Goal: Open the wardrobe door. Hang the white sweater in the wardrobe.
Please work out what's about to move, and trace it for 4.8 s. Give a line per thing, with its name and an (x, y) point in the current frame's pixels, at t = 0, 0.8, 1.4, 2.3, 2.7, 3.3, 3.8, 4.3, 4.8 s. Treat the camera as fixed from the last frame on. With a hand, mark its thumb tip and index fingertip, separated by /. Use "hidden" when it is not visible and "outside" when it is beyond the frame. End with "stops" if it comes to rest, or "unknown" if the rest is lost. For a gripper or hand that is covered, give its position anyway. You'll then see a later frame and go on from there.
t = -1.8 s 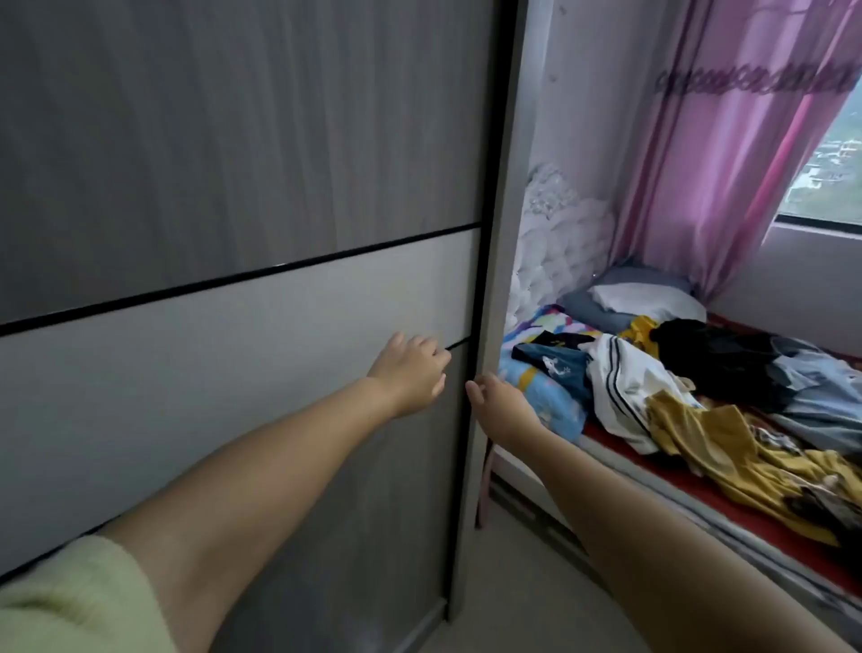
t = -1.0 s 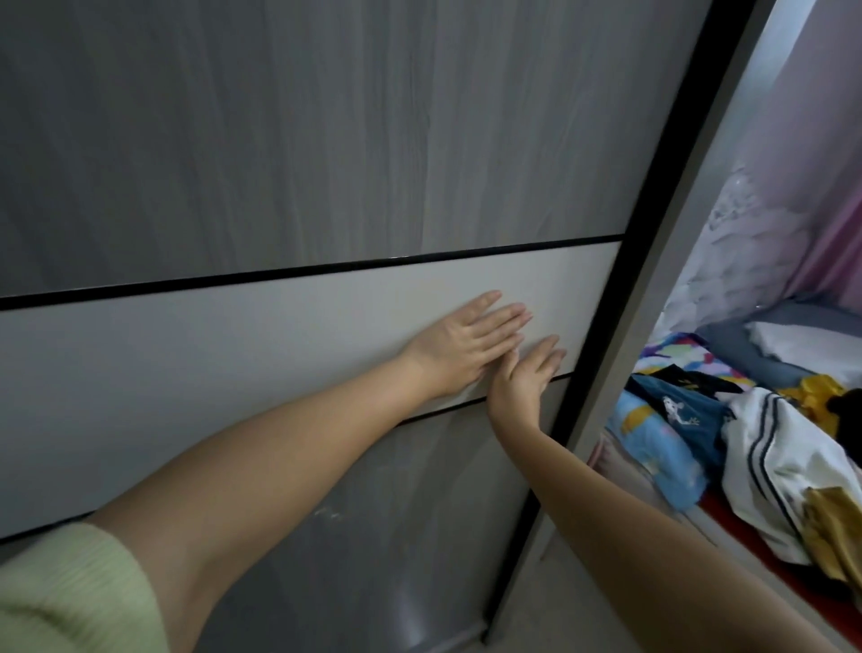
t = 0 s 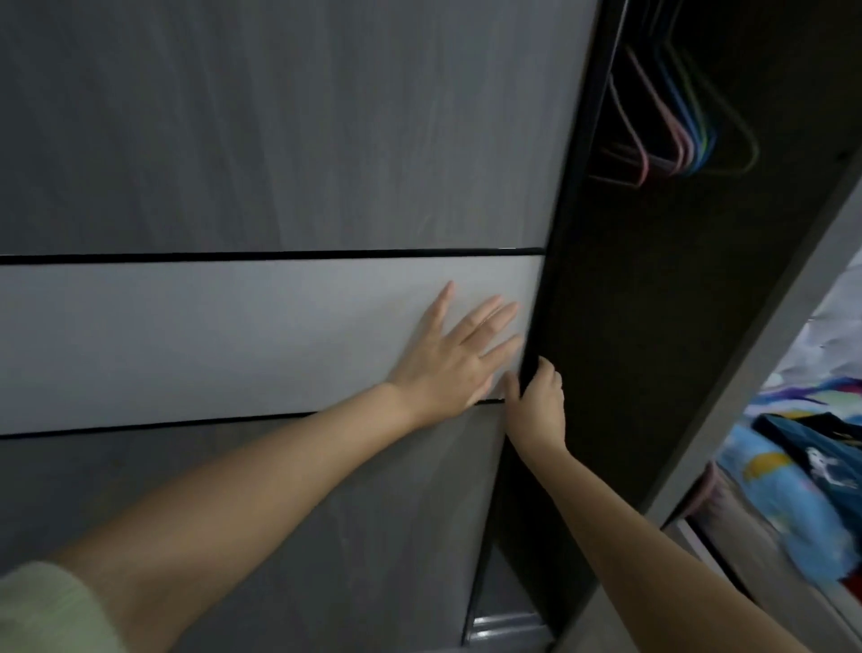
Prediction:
grey sliding wardrobe door with white band: (256, 337) outside outside outside stops
left hand: (488, 364)/(512, 326) (295, 338)/(289, 273) (121, 345)/(97, 276) (214, 407)/(233, 386) (529, 555)/(539, 565) unknown
right hand: (511, 369)/(541, 352) (284, 387)/(309, 348) (144, 409)/(120, 365) (271, 422)/(284, 422) (581, 640)/(582, 651) unknown

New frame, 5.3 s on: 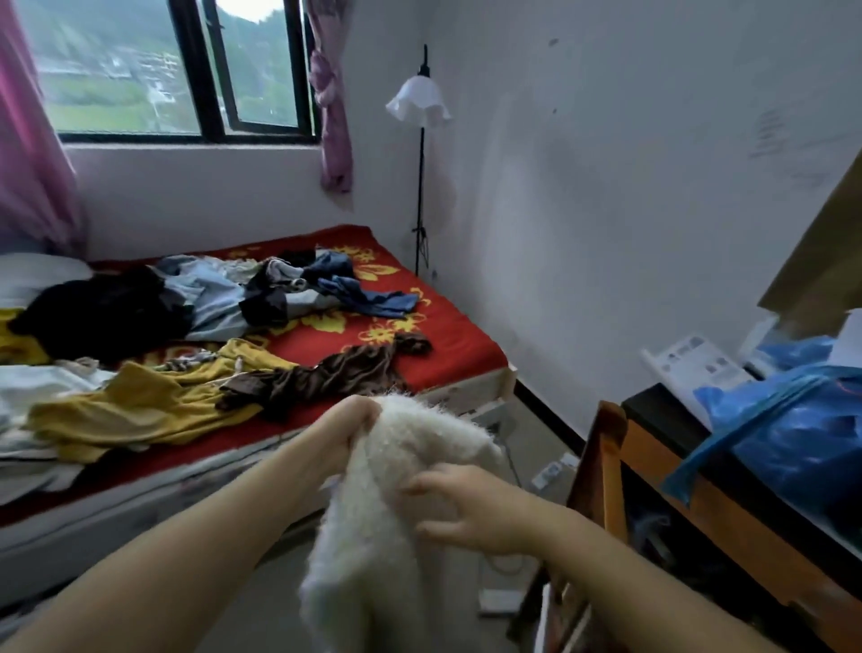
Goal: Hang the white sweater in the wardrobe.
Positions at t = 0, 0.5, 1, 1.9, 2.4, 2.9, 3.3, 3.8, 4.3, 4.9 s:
fluffy white sweater: (377, 525) (156, 608) outside hidden hidden hidden hidden hidden hidden hidden
left hand: (375, 433)/(364, 417) (78, 492)/(54, 477) outside unknown
right hand: (418, 523)/(394, 489) (260, 453)/(243, 467) outside unknown

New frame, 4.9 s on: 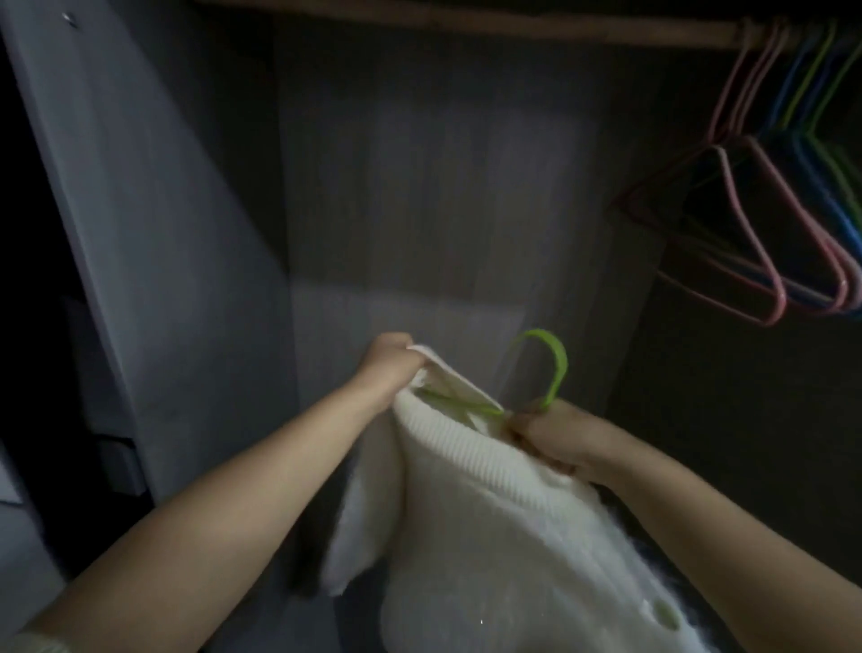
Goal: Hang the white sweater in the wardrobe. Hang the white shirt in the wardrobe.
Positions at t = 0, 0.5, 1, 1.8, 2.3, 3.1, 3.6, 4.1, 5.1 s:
fluffy white sweater: (498, 539) (400, 427) (233, 279) (220, 289) (203, 280) stops
lime green hanger: (512, 411) (406, 240) (213, 20) (209, 72) (209, 72) hidden hidden hidden hidden
left hand: (420, 366)/(415, 366) (406, 303)/(408, 297) (206, 130)/(227, 101) (193, 157)/(192, 71) (412, 346)/(419, 316) outside unknown
right hand: (509, 415)/(515, 438) (388, 251)/(368, 246) (186, 54)/(201, 65) (261, 128)/(283, 105) (464, 358)/(472, 322) outside unknown

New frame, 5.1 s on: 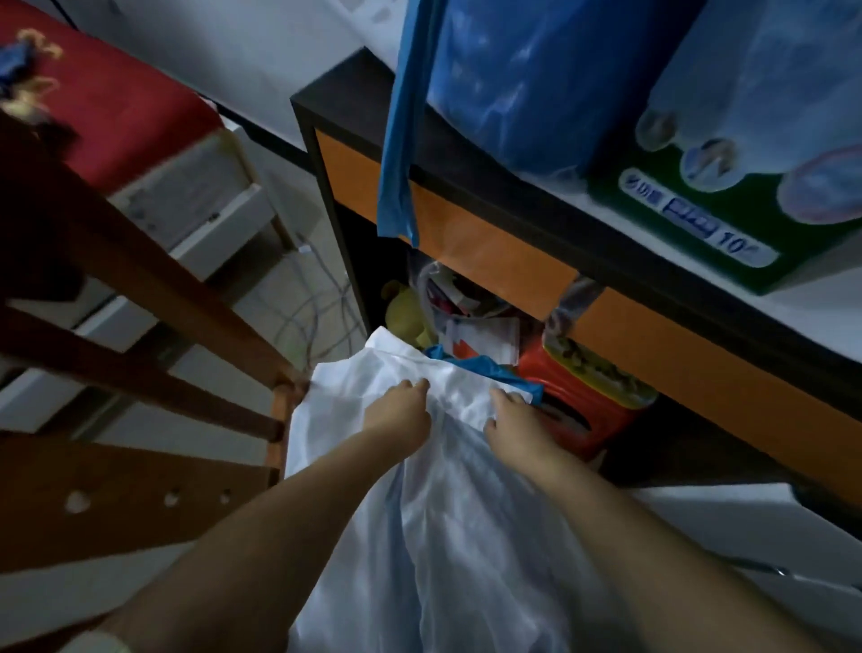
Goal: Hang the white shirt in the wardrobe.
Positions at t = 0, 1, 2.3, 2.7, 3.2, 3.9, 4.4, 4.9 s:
white collared shirt: (438, 505) (406, 551) hidden hidden hidden hidden hidden hidden
left hand: (419, 403)/(423, 374) (336, 336)/(349, 325) unknown
right hand: (490, 418)/(492, 391) (413, 427)/(391, 427) unknown

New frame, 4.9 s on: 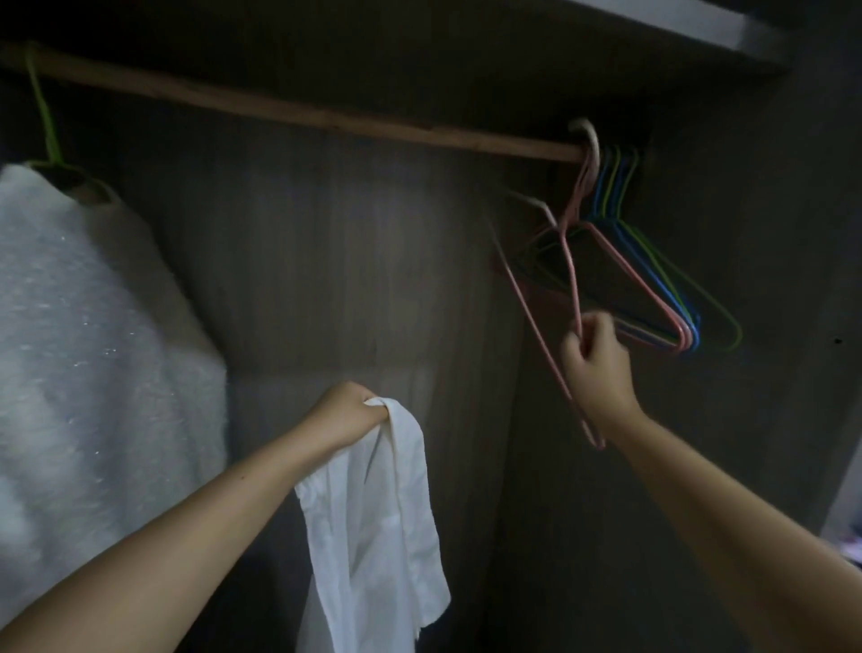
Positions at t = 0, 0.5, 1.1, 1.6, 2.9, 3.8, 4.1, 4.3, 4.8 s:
white collared shirt: (374, 525) (340, 651) outside outside outside (387, 512) (283, 398) (226, 384) (115, 448)
pink hanger: (559, 289) (547, 627) outside (514, 608) (449, 515) (357, 361) (214, 156) (138, 115) (60, 158)
left hand: (381, 409)/(366, 418) (353, 466)/(341, 482) (452, 564)/(454, 539) (460, 508)/(471, 520) (398, 476)/(382, 503) (288, 369)/(295, 331) (268, 226)/(291, 218) (208, 143)/(209, 154) (85, 194)/(84, 185)
right hand: (566, 334)/(568, 331) (524, 565)/(498, 592) (462, 588)/(453, 603) (437, 629)/outside (587, 506)/(567, 543) (460, 386)/(451, 407) (303, 228)/(263, 220) (214, 201)/(182, 199) (71, 271)/(69, 289)

